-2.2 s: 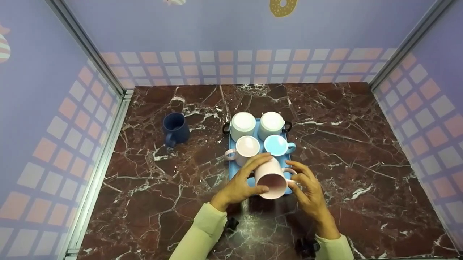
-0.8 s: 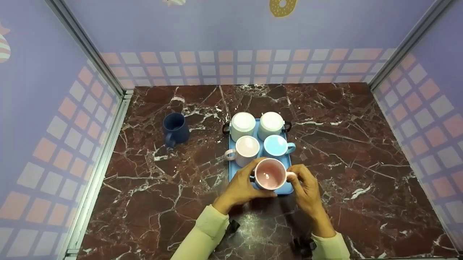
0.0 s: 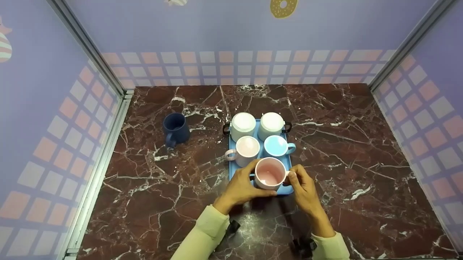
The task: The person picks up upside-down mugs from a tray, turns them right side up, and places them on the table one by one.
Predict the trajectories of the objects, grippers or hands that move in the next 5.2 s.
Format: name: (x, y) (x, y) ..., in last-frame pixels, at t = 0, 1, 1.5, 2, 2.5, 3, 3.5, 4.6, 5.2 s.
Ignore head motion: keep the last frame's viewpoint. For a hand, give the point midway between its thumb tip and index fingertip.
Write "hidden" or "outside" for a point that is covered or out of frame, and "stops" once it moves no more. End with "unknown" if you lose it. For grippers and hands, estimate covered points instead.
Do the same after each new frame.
pink ceramic mug: (270, 175) (271, 175) (271, 176) (272, 176) (273, 175) (273, 175) (274, 175) (306, 159) (322, 141)
left hand: (270, 175) (271, 174) (265, 174) (248, 170) (232, 171) (229, 170) stops
right hand: (285, 172) (284, 171) (285, 171) (286, 172) (287, 172) (288, 171) (289, 172) (321, 161) (332, 149)

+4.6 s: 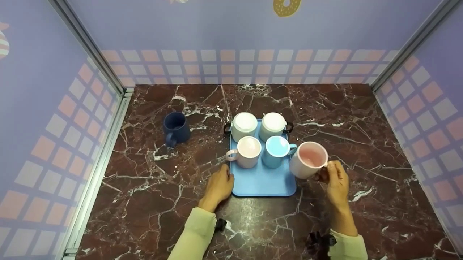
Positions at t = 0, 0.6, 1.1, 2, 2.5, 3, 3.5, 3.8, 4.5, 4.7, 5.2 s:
pink ceramic mug: (308, 160) (324, 142) (328, 133) (319, 121) stops
right hand: (323, 163) (334, 150) (332, 140) (320, 127) (318, 125) (318, 123) (323, 124) (324, 131) (318, 145) (318, 149) (314, 156)

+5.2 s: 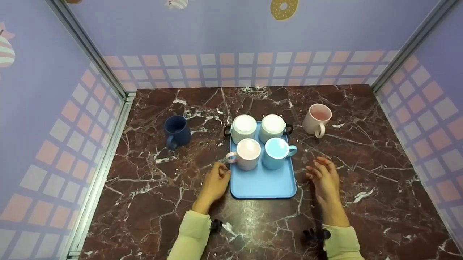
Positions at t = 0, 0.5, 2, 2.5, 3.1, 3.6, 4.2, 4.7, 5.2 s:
pink ceramic mug: (247, 154) (247, 154) (247, 155) (247, 155) (246, 158) (246, 160) (253, 164) (259, 169) (260, 169)
left hand: (226, 167) (223, 160) (229, 157) (231, 156) (231, 156) (228, 158) (232, 160) (238, 161) (239, 160)
right hand: (314, 157) (297, 161) (257, 165) (257, 165) (255, 166) stops

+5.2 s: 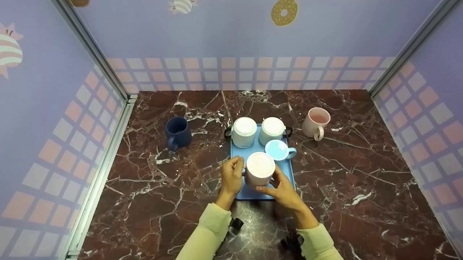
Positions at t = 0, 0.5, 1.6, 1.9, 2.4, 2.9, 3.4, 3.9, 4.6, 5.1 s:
left hand: (239, 162) (240, 161) (238, 153) (245, 161) (247, 172) (248, 176) (248, 174) stops
right hand: (258, 170) (257, 170) (261, 170) (263, 168) (264, 170) (266, 169) (270, 164) (268, 166) (265, 170) (264, 171)

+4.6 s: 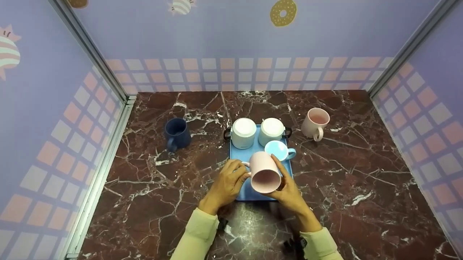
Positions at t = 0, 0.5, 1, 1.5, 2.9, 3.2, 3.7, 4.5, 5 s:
pink ceramic mug: (265, 173) (266, 174) (265, 171) (264, 172) (264, 174) (263, 174) (261, 172) (257, 169) (256, 166)
left hand: (246, 173) (247, 173) (246, 170) (247, 168) (245, 169) (244, 169) (241, 168) (238, 168) (237, 169)
right hand: (265, 170) (264, 172) (264, 173) (263, 173) (264, 173) (267, 174) (272, 175) (288, 179) (290, 178)

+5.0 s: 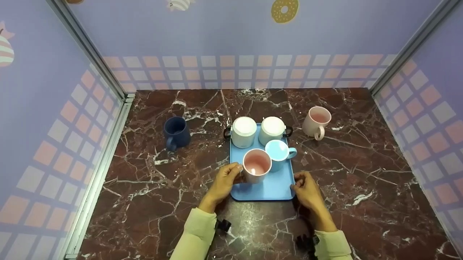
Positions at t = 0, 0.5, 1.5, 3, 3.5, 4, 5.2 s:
pink ceramic mug: (256, 165) (255, 166) (245, 155) (203, 133) (202, 132) stops
left hand: (237, 169) (239, 168) (230, 163) (199, 143) stops

